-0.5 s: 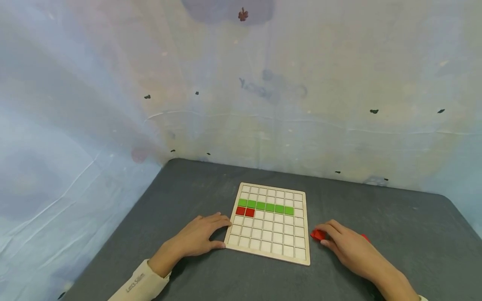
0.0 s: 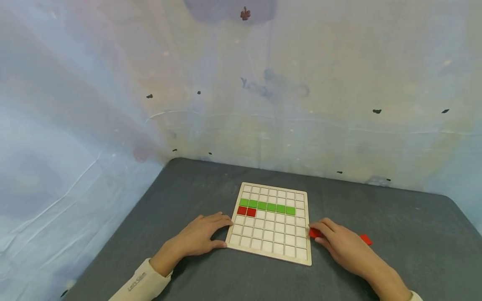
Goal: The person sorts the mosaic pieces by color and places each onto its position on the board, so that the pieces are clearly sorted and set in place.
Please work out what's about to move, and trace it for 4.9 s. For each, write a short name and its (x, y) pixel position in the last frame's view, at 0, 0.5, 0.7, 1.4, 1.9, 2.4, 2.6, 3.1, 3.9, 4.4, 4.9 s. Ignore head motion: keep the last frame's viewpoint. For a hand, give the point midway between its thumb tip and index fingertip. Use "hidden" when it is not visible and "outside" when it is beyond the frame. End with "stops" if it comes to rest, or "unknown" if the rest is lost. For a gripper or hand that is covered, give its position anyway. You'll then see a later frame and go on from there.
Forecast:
red square mosaic tile: (314, 232) (308, 232) (306, 232) (303, 232) (294, 230) (289, 226) (286, 225) (280, 215) (266, 209) (263, 212) (261, 214)
right hand: (309, 236) (303, 234) (301, 234) (299, 235) (290, 234) (283, 230) (281, 228) (276, 217) (261, 213) (258, 216) (257, 218)

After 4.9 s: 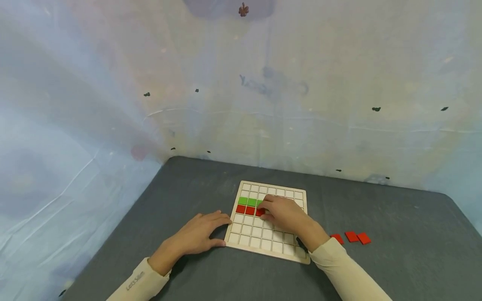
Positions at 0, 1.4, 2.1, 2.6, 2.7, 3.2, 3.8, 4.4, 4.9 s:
right hand: (256, 216) (266, 215) (357, 236) (358, 244) (358, 244) (358, 245) (358, 246) (356, 244) (362, 239)

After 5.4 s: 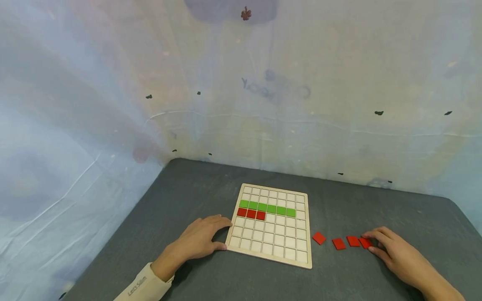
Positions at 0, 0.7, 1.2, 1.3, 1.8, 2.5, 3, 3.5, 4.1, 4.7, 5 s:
red square mosaic tile: (366, 242) (367, 243) (371, 238) (371, 238) (365, 233) (349, 230) (341, 229) (335, 228) (320, 227) (307, 224) (301, 224)
right hand: (363, 247) (363, 248) (365, 242) (365, 240) (360, 234) (343, 232) (335, 231) (330, 230) (315, 229) (301, 228) (295, 227)

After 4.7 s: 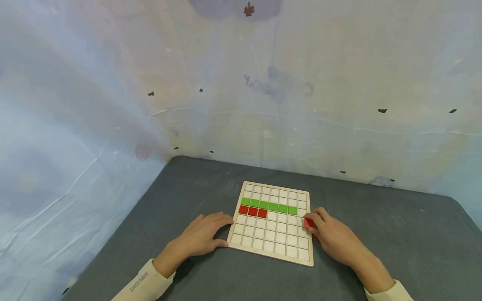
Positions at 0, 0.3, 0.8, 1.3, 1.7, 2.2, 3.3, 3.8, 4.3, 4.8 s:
red square mosaic tile: (309, 222) (303, 222) (294, 221) (288, 218) (282, 217) (278, 215) (272, 214) stops
right hand: (303, 226) (297, 225) (289, 224) (282, 222) (278, 221) (273, 220) (268, 219) stops

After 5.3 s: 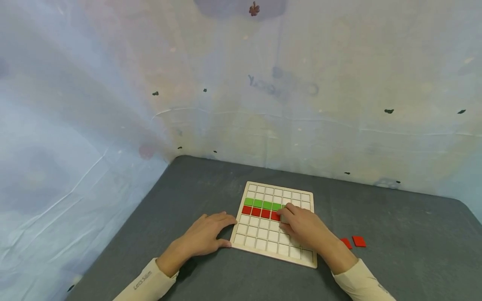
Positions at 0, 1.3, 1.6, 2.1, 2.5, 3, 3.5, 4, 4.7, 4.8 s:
right hand: (275, 223) (292, 230) (299, 235) (321, 240) (342, 243) (355, 246) (355, 248) (355, 247) (357, 241) (357, 242)

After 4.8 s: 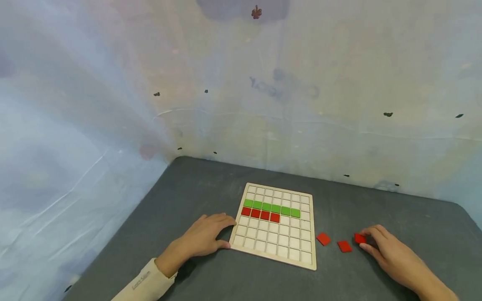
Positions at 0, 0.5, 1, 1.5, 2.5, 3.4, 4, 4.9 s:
red square mosaic tile: (360, 238) (350, 234) (344, 233) (331, 231) (308, 225) (297, 222) (291, 223) (285, 218)
right hand: (356, 244) (346, 239) (341, 237) (328, 236) (305, 230) (293, 227) (287, 227) (283, 222)

